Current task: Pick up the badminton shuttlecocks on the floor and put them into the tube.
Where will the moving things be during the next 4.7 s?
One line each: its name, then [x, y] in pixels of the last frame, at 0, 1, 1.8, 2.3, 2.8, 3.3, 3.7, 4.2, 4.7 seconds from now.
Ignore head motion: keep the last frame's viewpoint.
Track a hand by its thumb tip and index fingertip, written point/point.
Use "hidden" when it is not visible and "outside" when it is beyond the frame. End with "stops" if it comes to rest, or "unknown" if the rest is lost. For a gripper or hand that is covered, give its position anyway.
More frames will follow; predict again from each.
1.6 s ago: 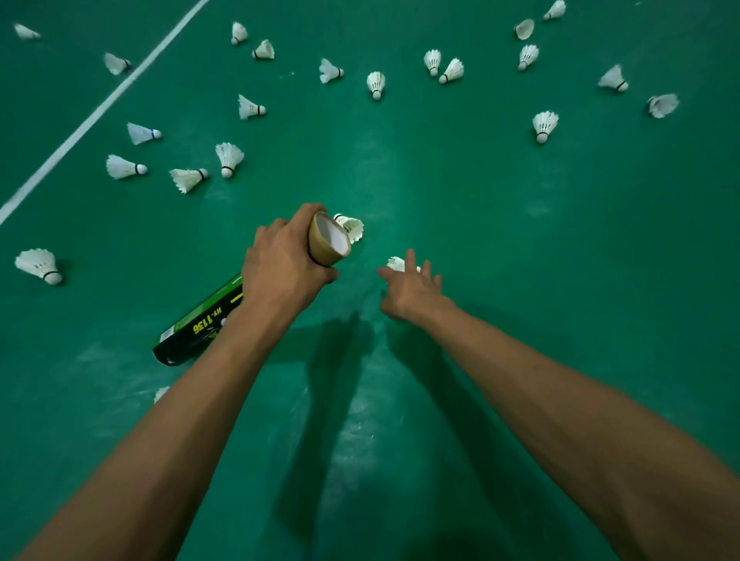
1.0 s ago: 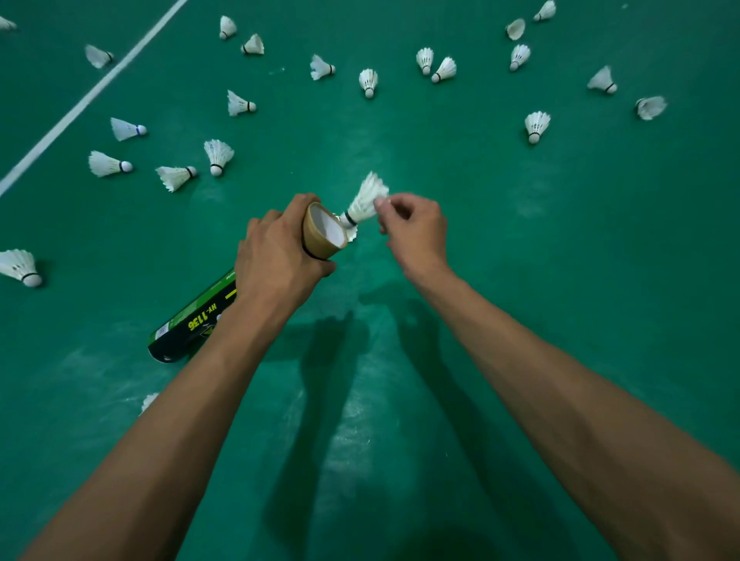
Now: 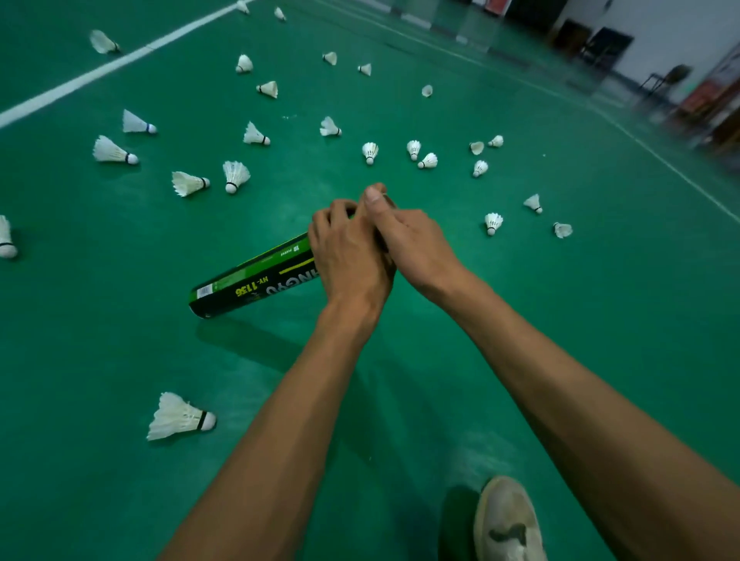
black and green shuttlecock tube: [287, 265] [225, 244] [95, 253] [31, 264] outside outside outside outside outside
white feather shuttlecock: [355, 268] [348, 264] [221, 125] [151, 150] hidden hidden hidden hidden hidden
white feather shuttlecock: [179, 418] [179, 418] [179, 418] [179, 418] [179, 418] [179, 418] [179, 418] [122, 348] [41, 271]
left hand: [376, 218]/[375, 187] [306, 256]/[300, 196] [209, 215]/[175, 153] [181, 207]/[129, 134] [83, 264]/[33, 181] [73, 371]/[47, 308] [69, 386]/[38, 321] [44, 374]/outside [74, 325]/[18, 261]
right hand: [366, 194]/[374, 246] [359, 281]/[353, 264] [231, 134]/[233, 128] [162, 101]/[170, 151] outside [69, 329]/[77, 340] [117, 388]/[95, 350] [141, 337]/[144, 336] [50, 270]/[50, 285]

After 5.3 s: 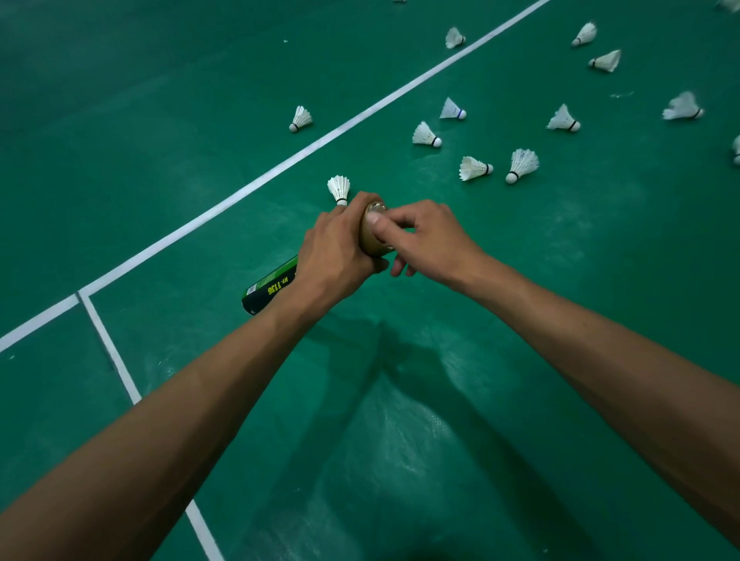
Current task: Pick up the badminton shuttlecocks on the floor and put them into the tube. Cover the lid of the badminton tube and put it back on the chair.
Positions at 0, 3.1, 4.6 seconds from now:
black and green shuttlecock tube: [295, 273] [438, 131] [375, 99]
left hand: [388, 266]/[377, 206] [526, 144]/[538, 79] [380, 50]/[351, 44]
right hand: [372, 213]/[377, 244] [567, 81]/[555, 92] [398, 204]/[415, 175]

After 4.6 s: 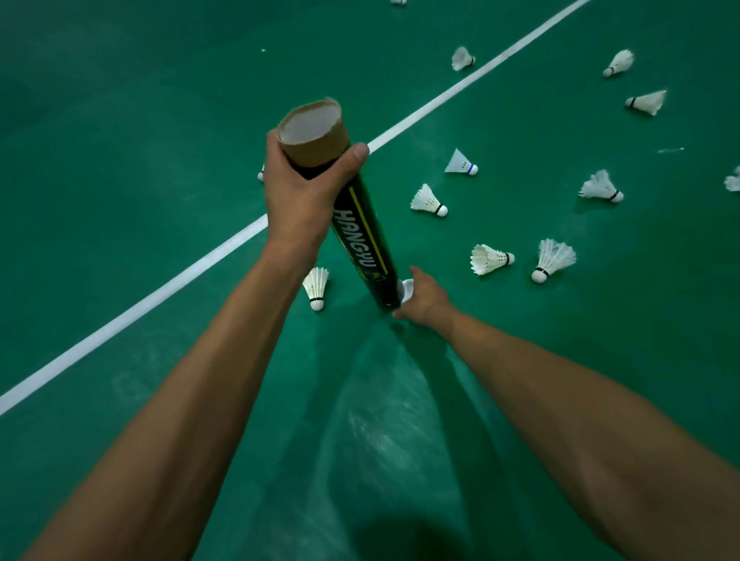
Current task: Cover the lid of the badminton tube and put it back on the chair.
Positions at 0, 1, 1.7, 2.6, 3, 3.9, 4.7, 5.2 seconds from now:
black and green shuttlecock tube: [355, 223] [323, 234] [331, 246] [308, 249] [290, 276] [290, 272] [279, 261] [222, 205]
white plastic tube lid: [406, 290] [409, 299] [409, 299] [409, 299] [403, 302] [416, 268] hidden hidden
left hand: [363, 158]/[318, 139] [243, 166]/[227, 189] [218, 212]/[240, 236] [194, 213]/[214, 241] [186, 242]/[202, 266] [180, 239]/[200, 259] [164, 240]/[190, 260] [146, 128]/[115, 132]
right hand: [389, 316]/[413, 269] [420, 265]/[422, 264] [438, 224]/[451, 236] [450, 256]/[446, 259] [405, 323]/[413, 289] [417, 254]/[410, 260] [394, 231]/[392, 241] [357, 261]/[374, 269]

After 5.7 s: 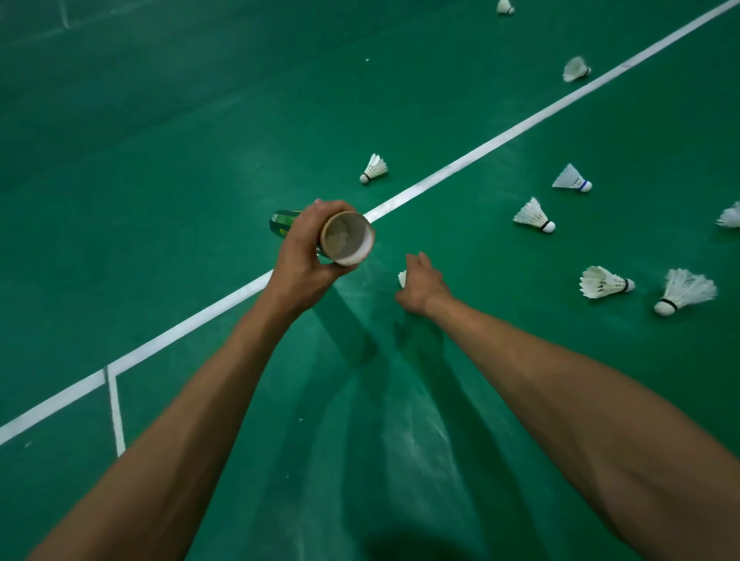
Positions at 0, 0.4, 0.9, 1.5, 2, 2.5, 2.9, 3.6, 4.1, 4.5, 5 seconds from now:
black and green shuttlecock tube: [295, 226] [278, 243] [278, 236] [302, 229] [310, 237] [321, 227] [319, 228] [342, 245] [430, 239] [422, 242] [372, 236]
white feather shuttlecock: [402, 279] [397, 314] [358, 230] hidden hidden hidden hidden hidden hidden hidden hidden
white feather shuttlecock: [605, 282] [605, 282] [605, 282] [605, 282] [605, 282] [605, 282] [605, 282] [605, 282] [605, 282] [594, 287] [521, 199]
left hand: [360, 257]/[348, 216] [345, 272]/[336, 234] [351, 250]/[345, 210] [383, 251]/[379, 200] [387, 256]/[382, 196] [389, 261]/[399, 200] [393, 254]/[396, 194] [423, 267]/[412, 206] [498, 282]/[508, 227] [492, 278]/[495, 222] [455, 254]/[446, 196]
right hand: [402, 296]/[410, 261] [402, 302]/[407, 299] [355, 244]/[361, 246] [389, 276]/[372, 256] [407, 273]/[381, 244] [407, 274]/[387, 255] [410, 269]/[392, 256] [487, 256]/[468, 240] [590, 302]/[592, 277] [618, 306]/[608, 293] [545, 209]/[548, 210]

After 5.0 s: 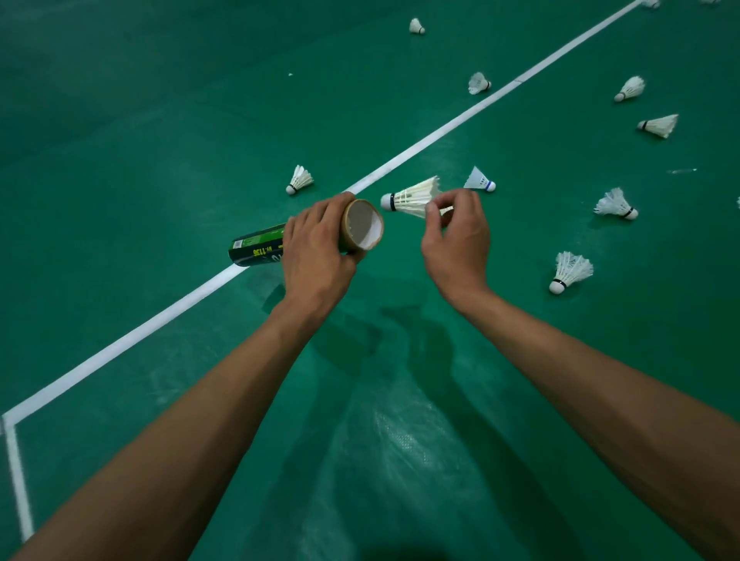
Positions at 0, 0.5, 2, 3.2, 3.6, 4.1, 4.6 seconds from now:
black and green shuttlecock tube: [280, 243] [252, 237] [261, 229] [284, 233] [262, 241] [180, 245] [184, 264]
white feather shuttlecock: [414, 199] [338, 208] hidden hidden hidden hidden hidden
left hand: [362, 253]/[347, 200] [340, 241]/[326, 182] [351, 253]/[337, 193] [362, 265]/[363, 211] [349, 260]/[334, 199] [167, 181]/[111, 174] [187, 201]/[150, 192]
right hand: [432, 206]/[436, 207] [357, 230]/[356, 228] [389, 281]/[333, 255] [392, 288]/[353, 271] [380, 268]/[338, 253] [330, 280]/[324, 259] [267, 304]/[265, 274]

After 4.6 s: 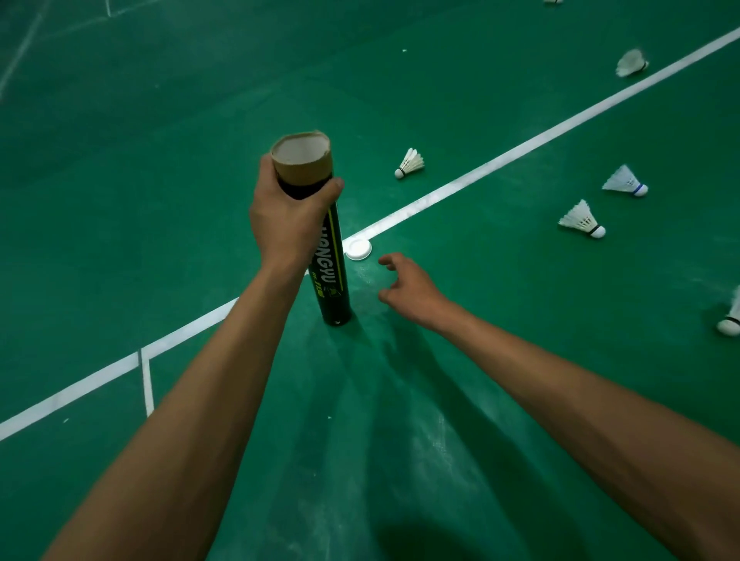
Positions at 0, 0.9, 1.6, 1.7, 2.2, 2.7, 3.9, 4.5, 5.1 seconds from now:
black and green shuttlecock tube: [324, 245] [292, 253] [278, 230] [268, 224] [237, 274] [219, 293] [355, 198] [366, 201] [366, 208]
white plastic tube lid: [357, 248] [357, 248] [357, 248] [357, 248] [357, 248] [343, 279] [523, 147] [541, 150] [536, 158]
left hand: [339, 182]/[304, 169] [287, 205]/[247, 195] [306, 242]/[279, 241] [293, 230]/[270, 239] [237, 254]/[241, 275] [208, 269]/[224, 288] [334, 167]/[356, 195] [341, 171]/[364, 196] [344, 179]/[366, 205]
right hand: [382, 294]/[382, 262] [279, 269]/[295, 232] [348, 303]/[343, 268] [352, 293]/[347, 259] [339, 278]/[340, 256] [340, 285]/[352, 263] [520, 198]/[501, 155] [550, 148]/[543, 158] [549, 166]/[530, 175]

